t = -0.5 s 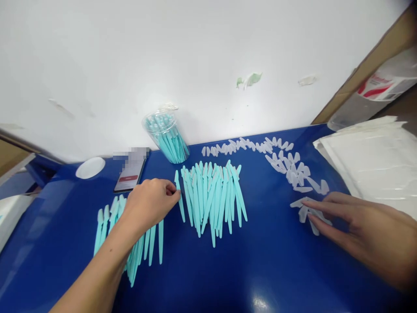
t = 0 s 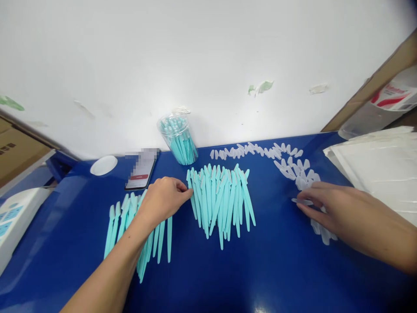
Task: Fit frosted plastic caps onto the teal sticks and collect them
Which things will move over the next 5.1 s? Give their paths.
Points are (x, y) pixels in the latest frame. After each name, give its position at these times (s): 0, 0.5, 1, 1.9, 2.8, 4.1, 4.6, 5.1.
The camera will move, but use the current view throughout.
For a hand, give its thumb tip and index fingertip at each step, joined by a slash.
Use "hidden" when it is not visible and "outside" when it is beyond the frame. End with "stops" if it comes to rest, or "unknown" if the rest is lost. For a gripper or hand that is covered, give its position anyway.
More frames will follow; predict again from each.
teal stick: (192, 196) (183, 191) (182, 190) (184, 183) (184, 186) (114, 232) hidden hidden
frosted plastic cap: (299, 201) (230, 175) (225, 175) (218, 180) (217, 182) hidden hidden hidden
left hand: (191, 189)/(186, 199) (186, 188)/(182, 196) (184, 188)/(181, 197) (183, 195)/(198, 183) (182, 197)/(194, 186) (120, 227)/(114, 230) (187, 201)/(179, 209) (208, 200)/(192, 218)
right hand: (298, 200)/(297, 203) (226, 182)/(229, 180) (228, 172)/(227, 176) (224, 176)/(223, 185) (223, 182)/(221, 189) unknown

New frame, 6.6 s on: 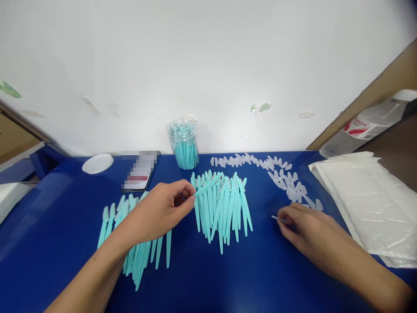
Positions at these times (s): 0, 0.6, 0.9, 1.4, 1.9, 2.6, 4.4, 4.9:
teal stick: (195, 195) (194, 189) (193, 187) (199, 192) (192, 194) (198, 203) hidden hidden
teal stick: (196, 207) (196, 207) (196, 207) (196, 207) (196, 207) (196, 207) (197, 205) (188, 195)
frosted plastic cap: (278, 218) (230, 183) (229, 185) (226, 188) (228, 186) (220, 199) hidden hidden
left hand: (198, 197)/(192, 204) (190, 194)/(197, 188) (188, 195)/(201, 182) (196, 200)/(210, 188) (187, 198)/(190, 193) (200, 204)/(203, 207) (200, 202)/(193, 210) (194, 193)/(193, 198)
right hand: (280, 220)/(281, 226) (235, 176)/(233, 181) (234, 182)/(232, 186) (230, 184)/(229, 190) (233, 182)/(230, 186) (222, 195)/(221, 199) unknown

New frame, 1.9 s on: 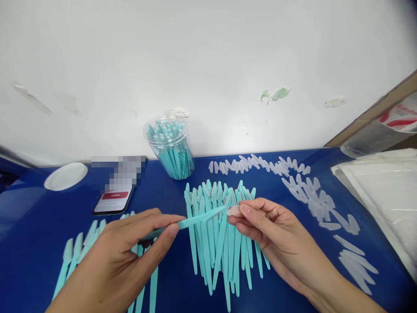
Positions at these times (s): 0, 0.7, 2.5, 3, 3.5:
teal stick: (184, 224) (193, 239) hidden hidden hidden
teal stick: (192, 233) (192, 233) (193, 232) (177, 226) (184, 223)
frosted plastic cap: (235, 211) (225, 233) hidden hidden hidden
frosted plastic cap: hidden hidden hidden (298, 216) (230, 226)
left hand: (176, 232)/(182, 220) (195, 241)/(201, 239) (196, 229)/(187, 239) (186, 226)/(186, 226) (174, 233)/(196, 217)
right hand: (242, 207)/(238, 210) (227, 229)/(226, 231) unknown

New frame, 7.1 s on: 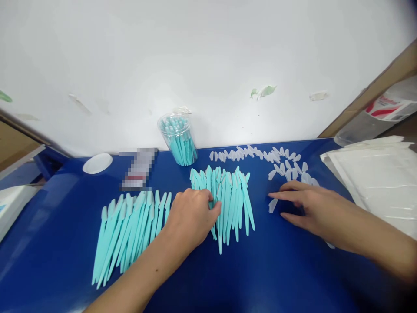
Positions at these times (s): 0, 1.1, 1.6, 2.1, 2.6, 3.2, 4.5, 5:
teal stick: hidden (194, 202) (196, 200) (187, 187) (182, 189) (191, 195) (115, 227) hidden
frosted plastic cap: hidden (245, 179) (241, 184) (237, 184) (220, 184) (221, 192) hidden hidden
left hand: (216, 201)/(210, 206) (198, 195)/(191, 203) (197, 196)/(192, 204) (191, 190)/(191, 193) (177, 191)/(191, 182) (181, 198)/(197, 189) (115, 227)/(104, 235) (207, 202)/(193, 216)

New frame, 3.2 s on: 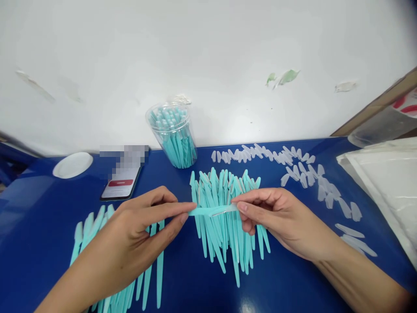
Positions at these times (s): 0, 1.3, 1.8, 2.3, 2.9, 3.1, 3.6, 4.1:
teal stick: (193, 212) (91, 252) hidden hidden hidden hidden hidden hidden
teal stick: (195, 203) (195, 203) (195, 203) (197, 210) (194, 193) (190, 205) (192, 229) (196, 222)
frosted plastic cap: hidden hidden hidden (339, 223) (280, 206) (232, 203) (223, 228) (231, 220)
left hand: (179, 216)/(200, 203) (90, 255)/(77, 263) (212, 219)/(194, 237) (211, 210)/(201, 222) (203, 205)/(200, 201) (192, 215)/(202, 209) (200, 233)/(218, 229) (193, 229)/(206, 228)
right hand: (239, 208)/(228, 202) (248, 193)/(252, 206) (315, 210)/(319, 207) (339, 224)/(339, 228) (288, 212)/(280, 210) (237, 205)/(232, 203) (229, 231)/(221, 225) (235, 228)/(230, 225)

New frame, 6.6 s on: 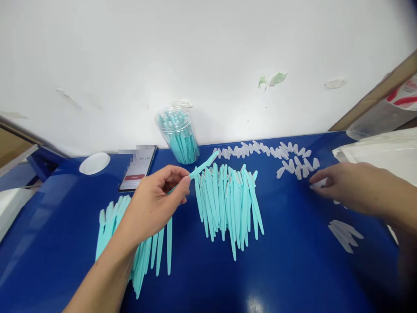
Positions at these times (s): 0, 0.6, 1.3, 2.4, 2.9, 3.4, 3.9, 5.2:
teal stick: (192, 175) (199, 194) (201, 190) (183, 207) hidden hidden hidden hidden
frosted plastic cap: (319, 183) (240, 197) (237, 193) (211, 188) hidden hidden hidden hidden
frosted plastic cap: (281, 172) (281, 172) (281, 172) (281, 172) (281, 172) (282, 175) (270, 173) (227, 194)
left hand: (193, 178)/(189, 182) (193, 192)/(197, 194) (194, 196)/(207, 187) (190, 218)/(205, 204) unknown
right hand: (315, 185)/(312, 185) (240, 203)/(237, 200) (239, 191)/(235, 187) (240, 188)/(235, 179) (298, 163)/(301, 166) (286, 177)/(275, 174) (274, 173)/(267, 176) (232, 194)/(223, 194)

